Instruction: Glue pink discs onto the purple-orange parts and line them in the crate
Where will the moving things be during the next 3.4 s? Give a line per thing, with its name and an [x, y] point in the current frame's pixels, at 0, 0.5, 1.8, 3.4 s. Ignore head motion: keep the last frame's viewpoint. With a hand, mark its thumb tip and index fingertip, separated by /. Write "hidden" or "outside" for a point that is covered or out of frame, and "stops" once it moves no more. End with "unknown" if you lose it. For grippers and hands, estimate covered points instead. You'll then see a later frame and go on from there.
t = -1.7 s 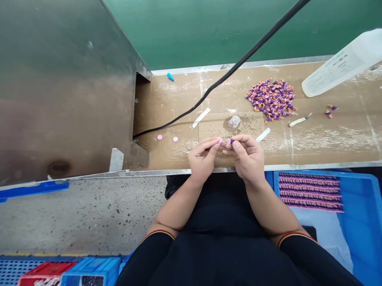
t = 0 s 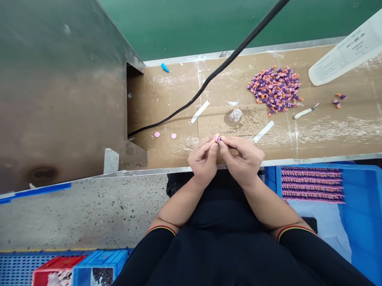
purple-orange part: [219, 139] [227, 139] [312, 169] [296, 201]
left hand: [215, 144]/[219, 139] [214, 146]/[219, 139] [225, 144]/[224, 143] [239, 144]/[233, 144]
right hand: [222, 142]/[217, 142] [230, 142]/[225, 140] [310, 171]/[307, 169] [299, 203]/[292, 201]

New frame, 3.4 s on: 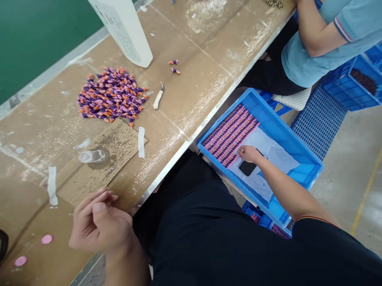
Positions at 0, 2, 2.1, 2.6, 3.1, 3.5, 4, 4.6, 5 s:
pink disc: hidden hidden hidden outside [37, 246] [37, 247] [44, 243] [39, 249] [42, 248]
purple-orange part: hidden [53, 167] [60, 167] [74, 163] [81, 164] [51, 164] [35, 256] [39, 250] [45, 246]
right hand: [239, 153]/[236, 155] [45, 180]/[70, 159] [55, 177]/[71, 161] [70, 166]/[81, 161] [80, 164]/[89, 164] [54, 169]/[64, 169] [19, 268]/[51, 245] [45, 248]/[39, 254] [46, 247]/[35, 258]

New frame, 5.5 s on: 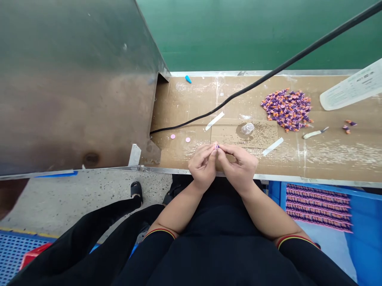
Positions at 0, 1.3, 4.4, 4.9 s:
purple-orange part: [217, 148] [219, 145] hidden [242, 153]

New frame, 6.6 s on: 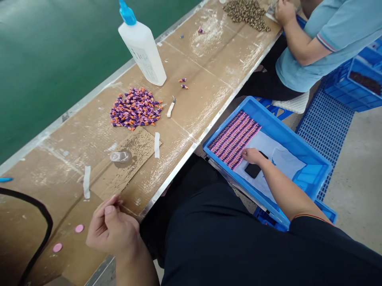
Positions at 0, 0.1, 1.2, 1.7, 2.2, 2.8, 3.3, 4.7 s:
pink disc: hidden hidden hidden hidden hidden [90, 259] [91, 214] [98, 210]
purple-orange part: hidden hidden hidden hidden [110, 159] [118, 161] [104, 165] [101, 209]

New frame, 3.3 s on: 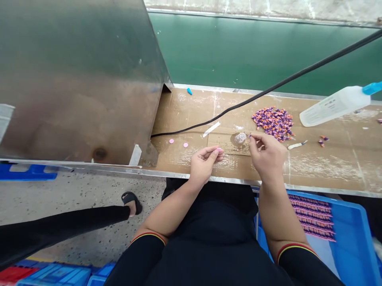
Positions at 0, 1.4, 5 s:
purple-orange part: [250, 136] [225, 153] hidden
right hand: [249, 140]/[246, 140] [226, 155]/[222, 154] [300, 191]/[294, 191]

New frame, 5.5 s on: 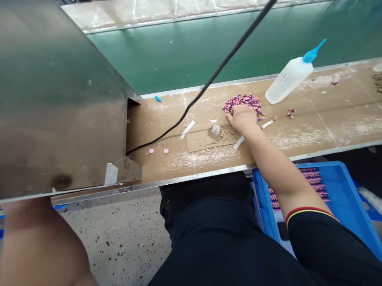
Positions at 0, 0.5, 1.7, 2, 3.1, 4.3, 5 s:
pink disc: hidden [105, 214] [195, 147] [192, 148] [195, 151] [198, 153] [200, 153]
purple-orange part: hidden [219, 127] [199, 147] [201, 148] [198, 152] [200, 154] [202, 154]
right hand: [226, 115]/[230, 116] [222, 127]/[220, 130] [202, 148]/[198, 148] [205, 149]/[201, 148] [201, 153]/[197, 154] [202, 154]/[197, 157] [203, 155]/[198, 156]

